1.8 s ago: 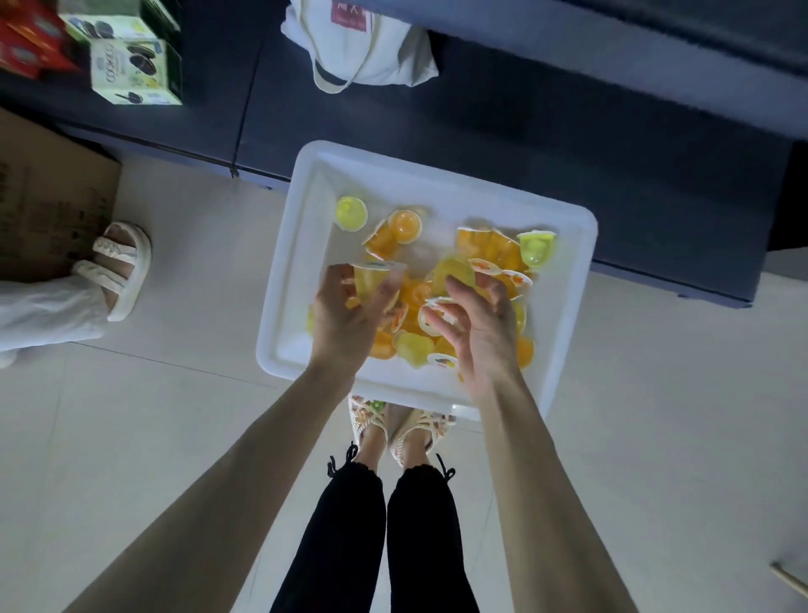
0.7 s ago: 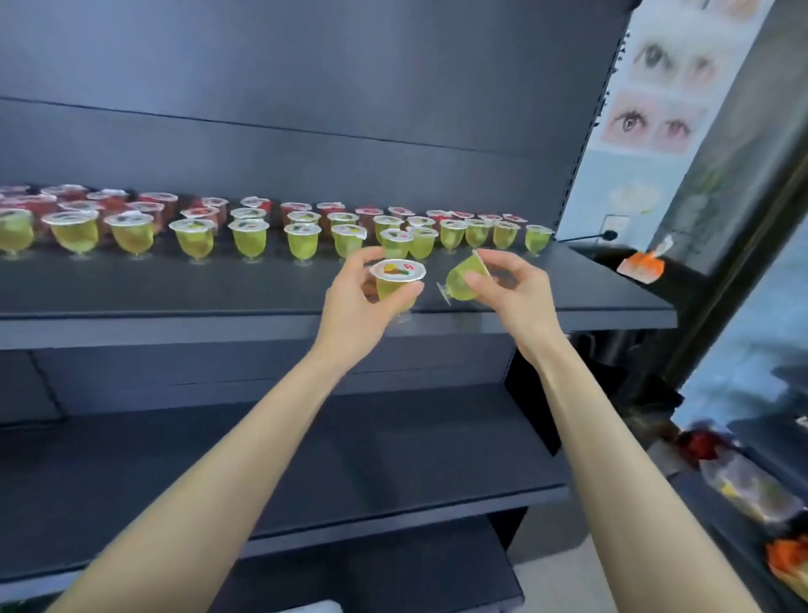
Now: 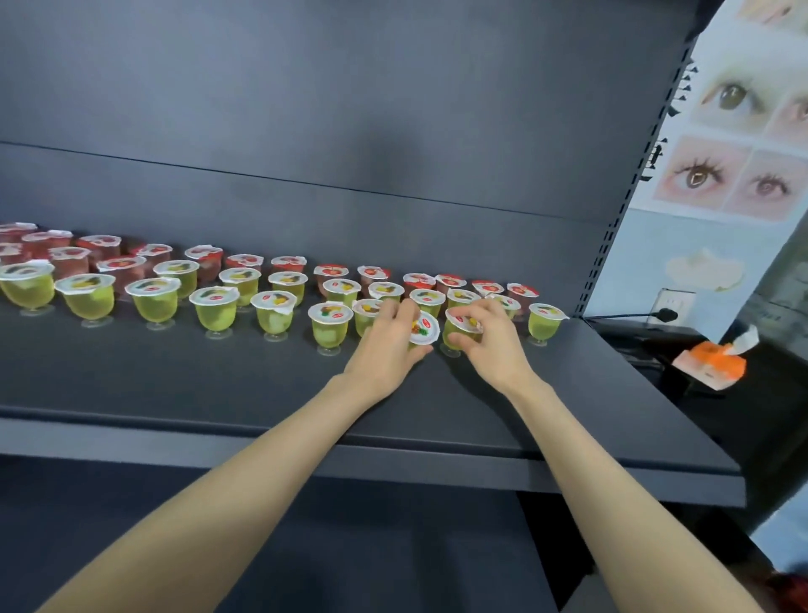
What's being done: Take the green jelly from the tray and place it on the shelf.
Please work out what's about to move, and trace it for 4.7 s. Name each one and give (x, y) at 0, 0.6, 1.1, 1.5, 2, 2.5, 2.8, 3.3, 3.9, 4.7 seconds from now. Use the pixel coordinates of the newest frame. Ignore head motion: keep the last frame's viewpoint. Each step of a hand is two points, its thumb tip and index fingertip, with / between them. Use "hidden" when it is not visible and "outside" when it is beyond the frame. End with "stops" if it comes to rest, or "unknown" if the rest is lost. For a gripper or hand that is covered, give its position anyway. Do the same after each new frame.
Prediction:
green jelly cup: (462, 326) (455, 328) (413, 327) (455, 329) stops
left hand: (427, 344)/(416, 315) (411, 339)/(409, 311) (339, 302)/(335, 274) outside/(18, 363) outside outside outside outside outside outside
right hand: (452, 333)/(447, 310) (448, 339)/(446, 313) (400, 314)/(401, 286) (83, 418)/(114, 359) outside outside outside outside outside outside

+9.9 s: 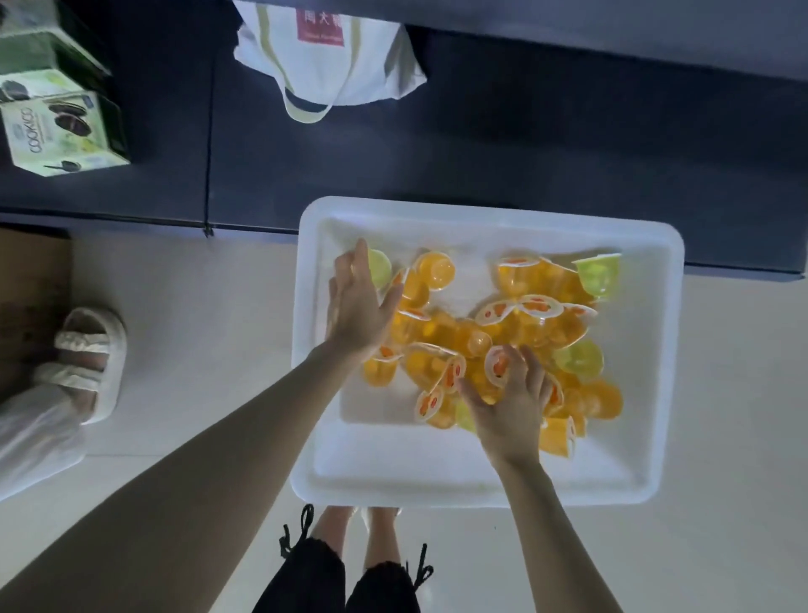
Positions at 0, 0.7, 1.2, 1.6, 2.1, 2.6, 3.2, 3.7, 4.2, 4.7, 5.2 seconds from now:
green jelly cup: (377, 268) (373, 311) (381, 381) (403, 411) hidden hidden hidden hidden hidden hidden hidden
green jelly cup: hidden (509, 416) (502, 428) (492, 440) hidden hidden hidden hidden hidden hidden hidden
left hand: (405, 271)/(368, 236) (391, 314)/(371, 292) (393, 401)/(384, 366) (417, 428)/(402, 398) unknown
right hand: (451, 371)/(500, 346) (480, 413)/(512, 377) (482, 426)/(494, 403) (471, 436)/(503, 408) unknown

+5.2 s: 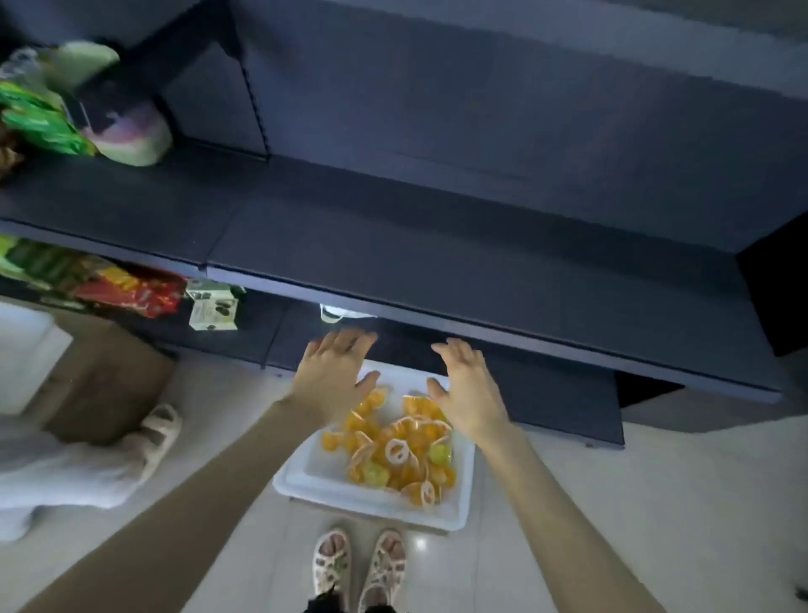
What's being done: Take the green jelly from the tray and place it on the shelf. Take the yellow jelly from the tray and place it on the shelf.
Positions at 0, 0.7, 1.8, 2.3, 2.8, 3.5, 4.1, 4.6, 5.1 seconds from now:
green jelly cup: (375, 474) (375, 474) (370, 466) (362, 379) outside outside outside stops
green jelly cup: (439, 452) (439, 452) (420, 450) (435, 361) outside outside outside outside outside
left hand: (378, 366)/(373, 332) (380, 474)/(374, 443) (380, 468)/(367, 457) (379, 392)/(367, 375) (330, 24)/outside outside outside outside (399, 308)/(393, 270)
right hand: (431, 371)/(435, 336) (415, 447)/(444, 433) (405, 447)/(423, 439) (421, 377)/(438, 346) outside outside outside outside (487, 300)/(492, 262)

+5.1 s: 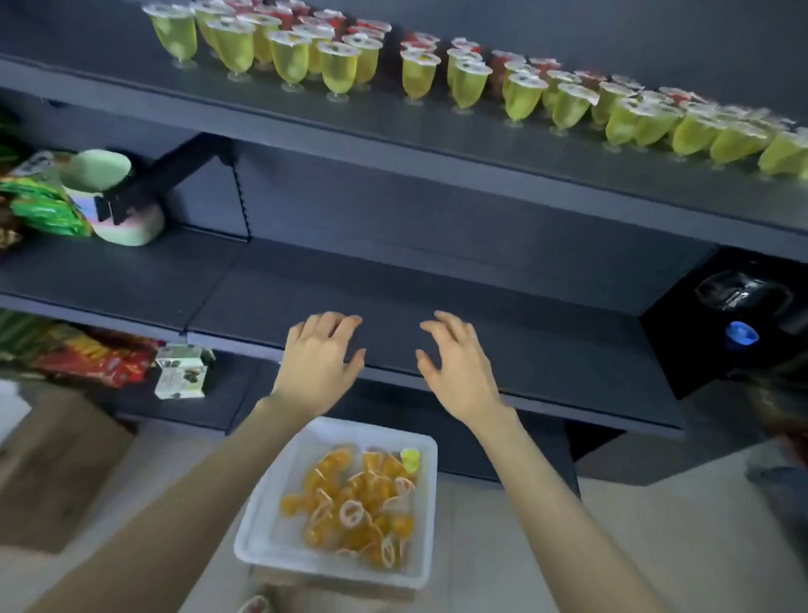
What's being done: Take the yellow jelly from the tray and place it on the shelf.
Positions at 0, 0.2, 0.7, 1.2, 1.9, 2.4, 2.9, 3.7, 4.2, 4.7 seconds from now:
green jelly cup: (410, 459) (410, 459) (410, 459) (410, 459) (399, 467) (363, 481) (351, 490) (326, 466) (364, 335) (380, 73)
yellow-orange jelly cup: hidden hidden hidden hidden hidden hidden (380, 481) (381, 468) (440, 327) (465, 98)
left hand: (357, 354)/(352, 325) (352, 411)/(348, 384) (347, 486)/(343, 469) (364, 496)/(347, 478) (362, 496)/(347, 479) (354, 467)/(359, 482) (353, 476)/(344, 482) (340, 453)/(341, 457) (377, 323)/(368, 314) (400, 95)/(383, 51)
right hand: (422, 346)/(425, 318) (414, 406)/(416, 381) (390, 471)/(394, 459) (389, 468)/(410, 447) (391, 468)/(401, 456) (355, 486)/(366, 471) (366, 485)/(379, 469) (372, 462)/(380, 453) (434, 327)/(441, 312) (448, 104)/(464, 69)

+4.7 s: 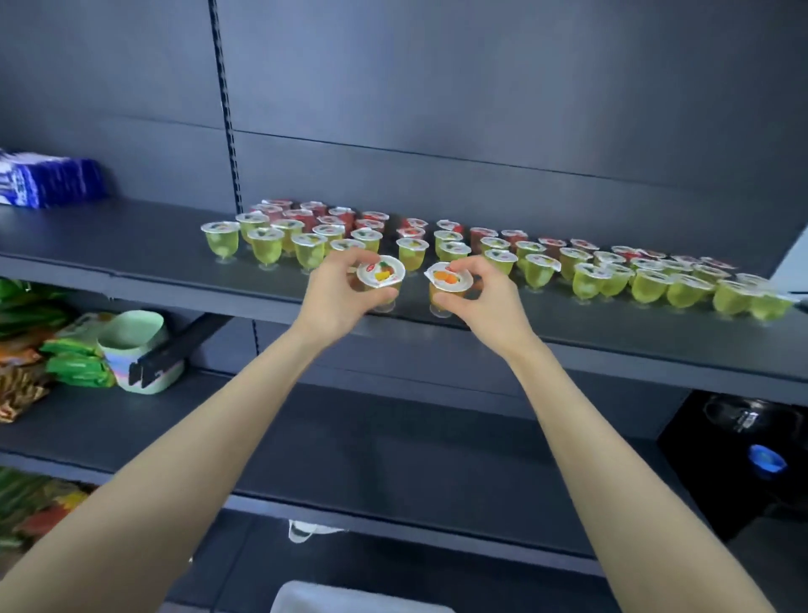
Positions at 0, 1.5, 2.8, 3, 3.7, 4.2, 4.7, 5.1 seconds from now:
green jelly cup: (380, 279) (387, 263) stops
yellow-orange jelly cup: (448, 286) (428, 270) stops
yellow-orange jelly cup: hidden hidden outside outside outside (364, 529) (457, 326) (492, 280)
yellow-orange jelly cup: outside outside outside outside outside (420, 536) (533, 327) (538, 280)
left hand: (396, 292)/(382, 262) (364, 375)/(360, 353) outside outside outside (352, 492)/(380, 515) (478, 329)/(468, 313) (505, 285)/(479, 256)
right hand: (435, 294)/(446, 268) (429, 380)/(434, 355) outside outside outside (415, 525)/(425, 513) (515, 334)/(536, 308) (527, 290)/(528, 268)

